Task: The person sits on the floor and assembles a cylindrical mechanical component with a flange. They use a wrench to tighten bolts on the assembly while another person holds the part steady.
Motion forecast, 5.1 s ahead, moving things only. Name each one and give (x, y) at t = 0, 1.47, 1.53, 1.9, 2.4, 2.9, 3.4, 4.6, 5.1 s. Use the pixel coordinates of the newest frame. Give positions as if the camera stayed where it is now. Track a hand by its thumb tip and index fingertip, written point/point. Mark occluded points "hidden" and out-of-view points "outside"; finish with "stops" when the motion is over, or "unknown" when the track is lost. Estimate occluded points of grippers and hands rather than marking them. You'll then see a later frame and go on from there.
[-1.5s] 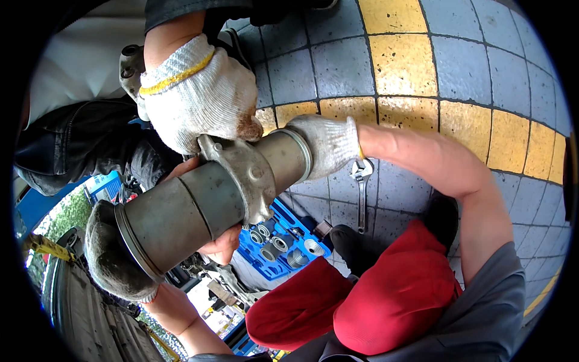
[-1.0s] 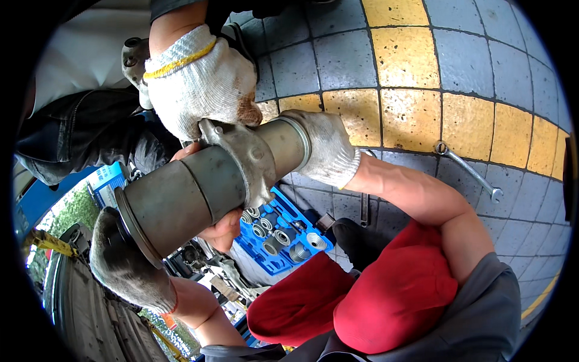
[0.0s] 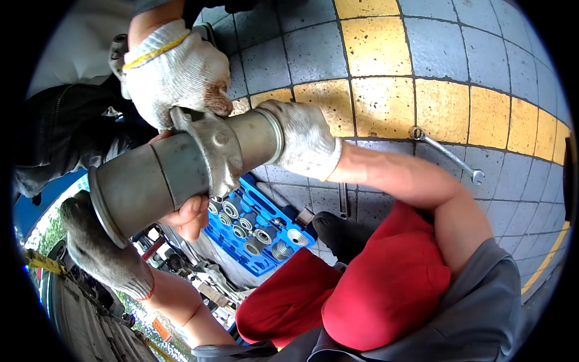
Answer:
metal cylinder press assembly with cast bracket: (185, 167) (189, 146) (189, 146) (189, 146) (204, 112) (200, 150) (197, 148) (241, 145) (257, 143)
silver combination wrench: (447, 155) (443, 148) (439, 144) (440, 137) (450, 132) hidden (74, 268) (154, 304) outside
left hand: (87, 208)/(83, 195) (282, 229)/(281, 231) (310, 213)/(308, 211) (319, 173)/(300, 150) (317, 147)/(287, 107) (303, 156)/(285, 101) (317, 155)/(301, 103) (337, 145)/(316, 106) (354, 132)/(329, 97)
right hand: (251, 147)/(255, 133) (457, 162)/(458, 143) (457, 160)/(454, 141) (455, 154)/(454, 137) (462, 145)/(464, 130) unknown

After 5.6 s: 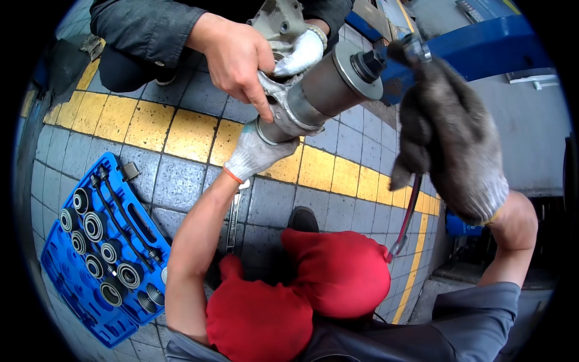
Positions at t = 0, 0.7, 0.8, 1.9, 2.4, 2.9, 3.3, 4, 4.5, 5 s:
metal cylinder press assembly with cast bracket: (312, 98) (237, 96) (224, 91) (229, 94) (310, 98) (320, 109) (310, 101) (305, 98) (308, 100) (277, 98)
silver combination wrench: (419, 172) hidden hidden hidden (385, 74) (434, 161) (382, 70) (371, 53) (365, 59) (426, 144)
left hand: (307, 140)/(298, 119) (269, 148)/(265, 135) (267, 148)/(265, 136) (258, 149)/(259, 138) (292, 143)/(288, 128) (294, 145)/(290, 120) (285, 144)/(283, 121) (281, 144)/(281, 123) (284, 143)/(275, 124) (268, 149)/(262, 126)
right hand: (432, 68)/(403, 63) (388, 109)/(370, 64) (377, 139)/(364, 99) (341, 142)/(338, 107) (375, 82)/(352, 28) (384, 76)/(376, 50) (378, 79)/(354, 35) (355, 81)/(320, 25) (353, 75)/(342, 40) (347, 95)/(350, 85)

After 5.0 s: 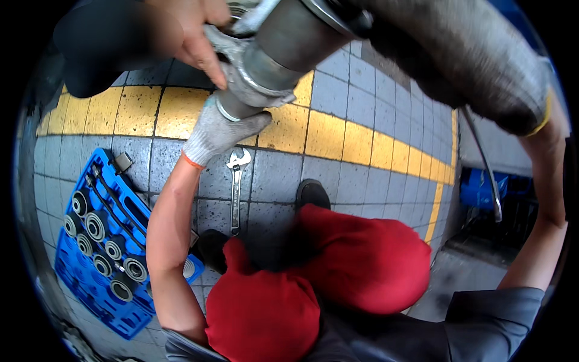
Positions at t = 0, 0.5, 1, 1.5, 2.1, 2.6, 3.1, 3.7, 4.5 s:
metal cylinder press assembly with cast bracket: (274, 59) (245, 48) outside outside outside (338, 9) (227, 27) (198, 66) (229, 80)
silver combination wrench: (470, 127) (418, 128) (364, 90) (376, 108) (365, 115) (372, 128) (285, 135) (265, 106) (335, 127)
left hand: (266, 120)/(259, 93) (271, 111)/(260, 98) (276, 73)/(280, 81) (298, 66)/(297, 79) (357, 86)/(348, 69) (332, 125)/(320, 101) (249, 133)/(238, 131) (215, 143)/(204, 135) (233, 201)/(213, 180)
right hand: (361, 49)/(364, 37) (393, 90)/(377, 62) (350, 94)/(333, 77) (351, 81)/(333, 68) (362, 59)/(352, 51) (361, 104)/(354, 93) (275, 144)/(262, 130) (264, 105)/(251, 105) (322, 94)/(316, 76)

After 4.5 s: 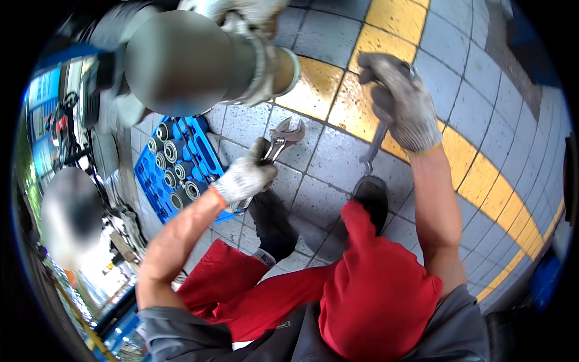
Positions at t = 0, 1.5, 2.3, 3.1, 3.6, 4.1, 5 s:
metal cylinder press assembly with cast bracket: (244, 68) (222, 41) (216, 62) (194, 88) (204, 85) (219, 75) (295, 24)
silver combination wrench: (382, 131) hidden hidden hidden (114, 28) (195, 217) (112, 278)
silver adjustable wrench: (268, 159) (303, 167) (273, 123) (269, 124) (303, 166) (320, 136) (321, 134)
left hand: (271, 172)/(266, 145) (247, 128)/(274, 128) (229, 110)/(246, 125) (241, 87)/(256, 103) (266, 96)/(283, 105) (255, 60)/(298, 55) (277, 49)/(295, 41)

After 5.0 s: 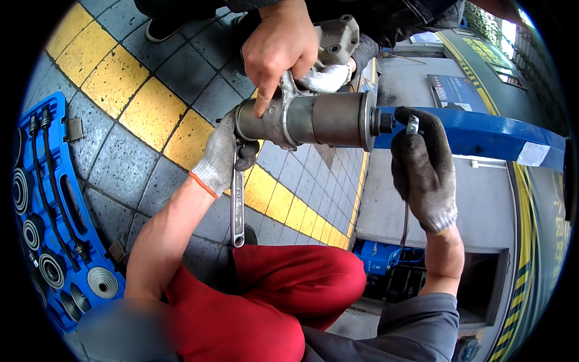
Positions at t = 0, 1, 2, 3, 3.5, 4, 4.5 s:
metal cylinder press assembly with cast bracket: (305, 119) (299, 105) (330, 102) (317, 102) (311, 110) (309, 121) (309, 111)
silver combination wrench: (406, 204) (390, 118) (431, 172) (408, 97) (397, 108) (402, 201) (406, 110)
silver adjustable wrench: (238, 188) (249, 185) (253, 190) (245, 190) (243, 193) (252, 193) (247, 196)
left hand: (239, 111)/(259, 114) (232, 98)/(250, 101) (246, 106)/(268, 113) (241, 94)/(267, 114) (243, 101)/(265, 105) (240, 107)/(260, 116) (242, 103)/(263, 114)
right hand: (409, 131)/(397, 114) (385, 119)/(380, 82) (410, 118)/(408, 89) (406, 112)/(394, 59) (394, 119)/(382, 72) (404, 136)/(384, 105) (408, 122)/(397, 81)

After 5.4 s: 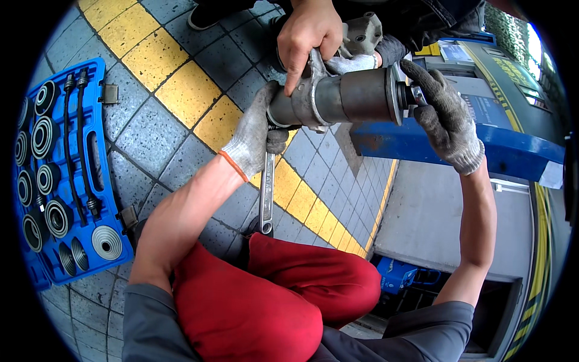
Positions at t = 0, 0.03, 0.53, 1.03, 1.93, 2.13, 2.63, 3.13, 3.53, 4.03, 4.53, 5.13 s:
metal cylinder press assembly with cast bracket: (333, 100) (333, 100) (336, 103) (333, 99) (295, 68) (292, 68) (325, 89) (330, 95) (330, 97) (315, 100) (331, 95) (327, 99)
silver combination wrench: (419, 98) (419, 99) (420, 105) (425, 185) (433, 190) (434, 191) (446, 189) (416, 99) (413, 100) (424, 175) (413, 99) (424, 186)
silver adjustable wrench: (269, 179) (269, 179) (268, 179) (268, 182) (258, 176) (258, 173) (262, 173) (257, 175) (265, 177) (255, 177) (262, 175) (266, 175)
left hand: (271, 87)/(292, 95) (271, 87)/(292, 95) (273, 88)/(295, 99) (270, 85)/(296, 101) (269, 70)/(294, 98) (264, 72)/(288, 98) (270, 81)/(298, 106) (267, 80)/(290, 99) (267, 80)/(290, 96) (264, 84)/(287, 100) (270, 81)/(293, 98) (261, 83)/(283, 99)
right hand: (416, 108)/(406, 66) (416, 109)/(406, 67) (416, 109)/(407, 73) (422, 118)/(419, 87) (416, 142)/(416, 95) (414, 159)/(414, 112) (440, 81)/(429, 67) (405, 116)/(397, 55) (398, 110)/(396, 59) (414, 113)/(410, 81) (392, 120)/(388, 55) (410, 126)/(401, 93)

